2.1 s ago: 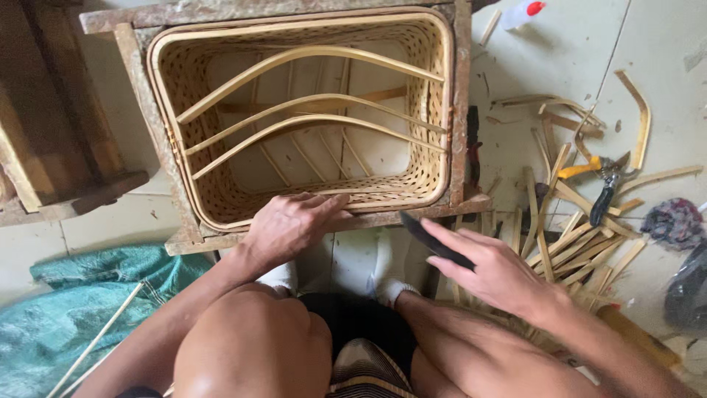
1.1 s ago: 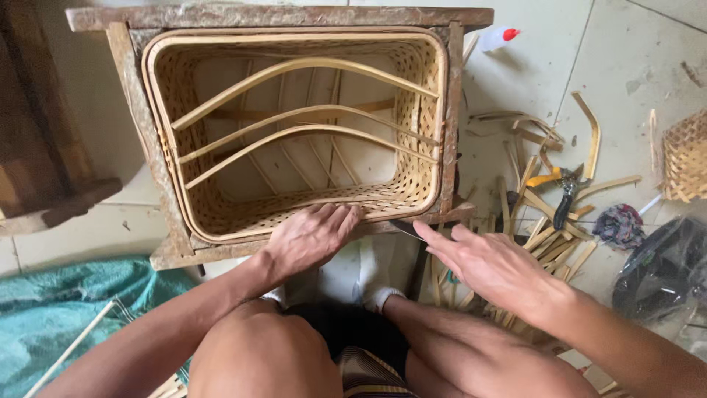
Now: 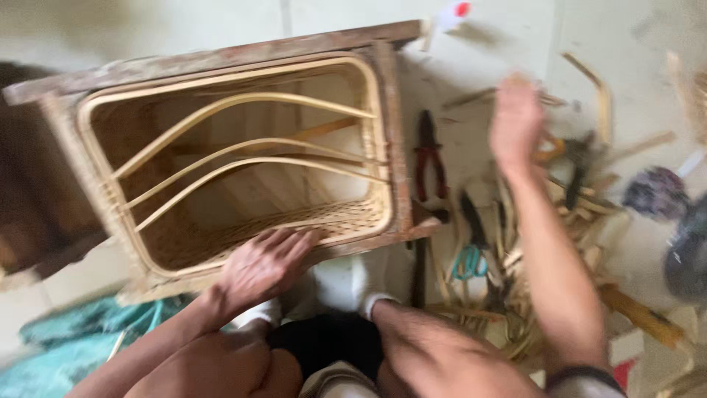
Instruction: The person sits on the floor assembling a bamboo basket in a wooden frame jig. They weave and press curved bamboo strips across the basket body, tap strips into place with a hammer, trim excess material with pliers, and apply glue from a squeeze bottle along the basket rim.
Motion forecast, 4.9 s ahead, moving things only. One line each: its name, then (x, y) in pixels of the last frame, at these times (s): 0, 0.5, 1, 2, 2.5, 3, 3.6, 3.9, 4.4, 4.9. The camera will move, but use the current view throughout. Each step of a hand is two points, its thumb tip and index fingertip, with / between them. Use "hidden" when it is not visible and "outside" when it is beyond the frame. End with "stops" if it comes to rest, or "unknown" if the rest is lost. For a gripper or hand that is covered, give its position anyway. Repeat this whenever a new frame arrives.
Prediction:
curved bamboo strip: (510, 91) (453, 175) (368, 166) (359, 165) (356, 173) (364, 150) stops
curved bamboo strip: hidden hidden (500, 90) (500, 90) (500, 90) (481, 98) (328, 176) stops
left hand: (303, 264)/(313, 230) (300, 267)/(312, 235) (300, 267)/(314, 235) (301, 265)/(314, 234) (292, 273)/(310, 239) (288, 268)/(308, 231) (276, 264)/(284, 239) (297, 261)/(295, 247) (294, 250)/(297, 228) (262, 83)/(280, 41)
right hand: (509, 79)/(508, 76) (426, 87)/(423, 42) (356, 86)/(345, 73) (335, 102)/(335, 80) (330, 109)/(329, 85) (467, 99)/(458, 88) (324, 117)/(321, 80) (317, 102)/(316, 71) (300, 107)/(298, 79) (294, 113)/(290, 85)

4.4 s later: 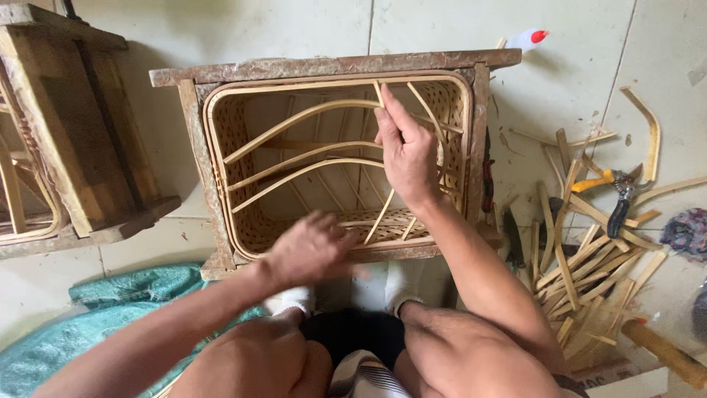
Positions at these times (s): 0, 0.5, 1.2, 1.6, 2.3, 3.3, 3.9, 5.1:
dark metal hammer: hidden hidden hidden hidden (461, 271) (414, 81) (505, 77) (433, 61)
curved bamboo strip: (395, 177) (394, 177) (395, 180) (391, 184) (394, 162) stops
left hand: (345, 246)/(351, 226) (340, 87)/(370, 51) (358, 90)/(327, 51) (352, 92)/(325, 57) (342, 99)/(319, 57) (349, 64)/(341, 52) (358, 89)/(333, 52) (257, 138)/(205, 88)
right hand: (379, 114)/(381, 88) (374, 118)/(375, 92) (375, 115)/(378, 87) (368, 123)/(373, 92) (447, 259)/(467, 251) (422, 102)/(421, 69) (508, 102)/(505, 80) (438, 93)/(431, 68)

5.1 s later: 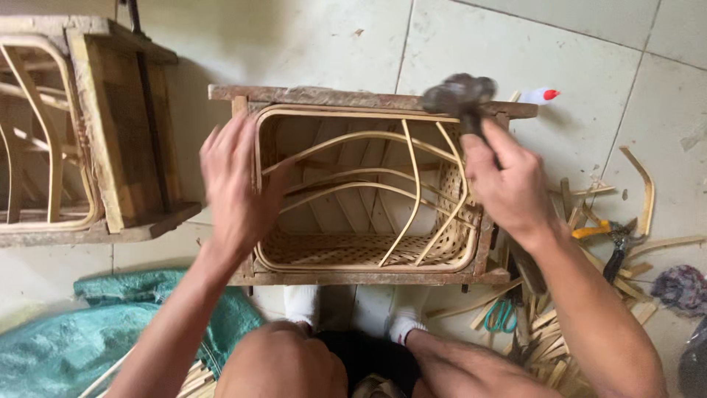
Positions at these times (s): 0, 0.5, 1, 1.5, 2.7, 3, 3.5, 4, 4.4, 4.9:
dark metal hammer: (470, 119) (356, 100) (234, 199) (241, 256) (517, 237) (514, 269) (487, 316) (457, 322) stops
left hand: (294, 162)/(259, 115) (264, 217)/(245, 180) (261, 239)/(257, 216) (207, 234)/(246, 224) (365, 133)/(348, 93) (340, 245)/(365, 219) (318, 292)/(330, 263) (279, 286)/(287, 259) (282, 289)/(295, 260) (308, 292)/(316, 268)
right hand: (466, 143)/(460, 120) (369, 121)/(366, 95) (275, 215)/(251, 176) (280, 268)/(261, 232) (505, 254)/(515, 233) (500, 291)/(507, 267) (465, 352)/(473, 326) (442, 322)/(457, 315) (503, 276)/(501, 270) (606, 177)/(603, 174)

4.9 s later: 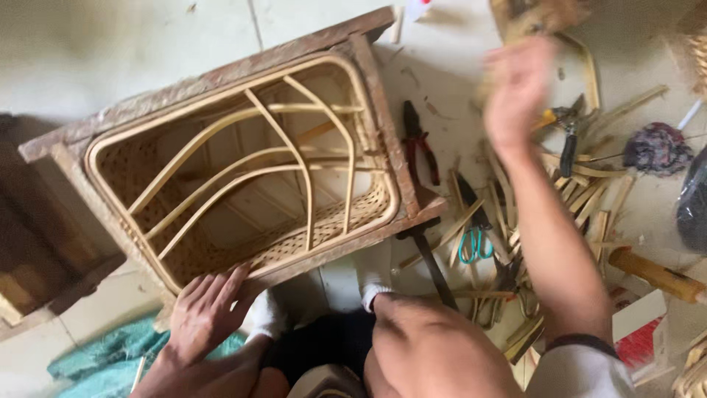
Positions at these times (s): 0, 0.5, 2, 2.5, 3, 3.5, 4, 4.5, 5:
curved bamboo strip: (492, 94) (496, 182) (277, 179) (287, 179) (288, 177) (287, 178) (259, 175) stops
curved bamboo strip: hidden hidden hidden hidden hidden hidden hidden (445, 178) (516, 187)
left hand: (250, 290)/(243, 265) (248, 297)/(243, 261) (266, 286)/(256, 256) (267, 286)/(259, 253) (224, 104)/(198, 51) (212, 111)/(222, 74) (220, 305)/(213, 272) (225, 306)/(218, 269) (244, 302)/(236, 269)
right hand: (508, 51)/(503, 48) (493, 80)/(505, 41) (247, 113)/(238, 82) (253, 114)/(244, 87) (245, 122)/(237, 92) (232, 128)/(227, 100) (481, 99)/(487, 76) (447, 172)/(452, 163) (544, 110)/(553, 80)

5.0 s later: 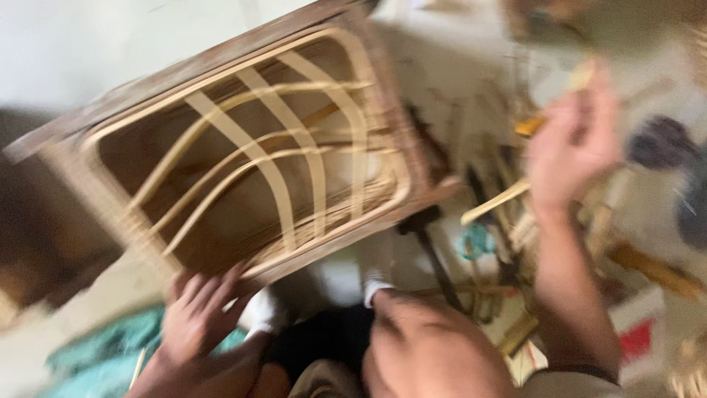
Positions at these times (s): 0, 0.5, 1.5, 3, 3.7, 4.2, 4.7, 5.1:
woven bamboo basket in wooden frame jig: (249, 155) (249, 155) (249, 155) (208, 60) (196, 41) (212, 40) (182, 59) (187, 68)
dark metal hammer: (431, 249) (431, 249) (431, 249) (431, 249) (431, 249) (439, 215) (451, 211) (393, 185)
curved bamboo strip: (528, 182) (254, 181) (256, 201) (221, 162) stops
left hand: (245, 295)/(236, 262) (270, 275)/(258, 249) (153, 118)/(174, 98) (188, 190)/(126, 166) (147, 168)/(116, 128) (174, 193)/(149, 166) (197, 219)/(154, 198) (231, 226)/(206, 199)
right hand: (563, 101)/(575, 69) (213, 112)/(198, 77) (189, 140)/(178, 118) outside (404, 188)/(407, 171) (427, 232)/(446, 223) (447, 225)/(453, 227) (411, 211)/(412, 201)

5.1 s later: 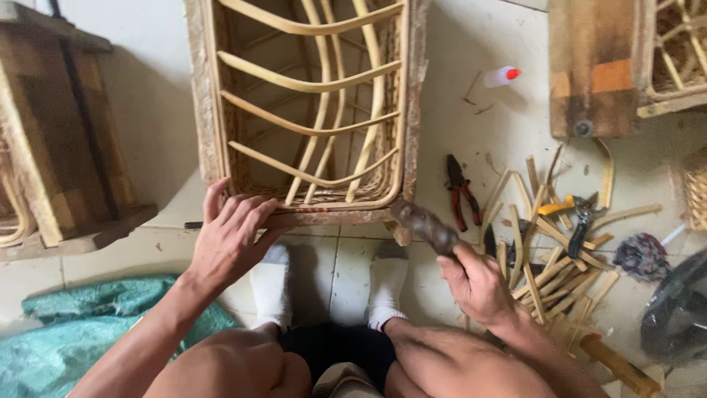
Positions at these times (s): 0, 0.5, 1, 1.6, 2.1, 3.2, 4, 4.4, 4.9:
woven bamboo basket in wooden frame jig: (312, 94) (312, 94) (316, 95) (335, 83) (339, 70) (336, 64) (324, 60) (328, 62) (327, 67)
dark metal hammer: (433, 234) (400, 224) (390, 232) (329, 222) (245, 201) (205, 55) (224, 131) (220, 23) outside
left hand: (281, 229)/(274, 199) (285, 227)/(277, 197) (245, 203)/(214, 168) (217, 183)/(226, 159) (194, 187)/(216, 168) (226, 181)/(229, 167) (233, 186)/(191, 147) (255, 159)/(200, 111) (244, 156)/(206, 115)
right hand: (443, 260)/(444, 252) (420, 248)/(417, 226) (410, 254)/(409, 225) (352, 246)/(337, 211) (277, 218)/(261, 181) (244, 79)/(234, 50) (260, 153)/(247, 119) (260, 46)/(250, 20) outside

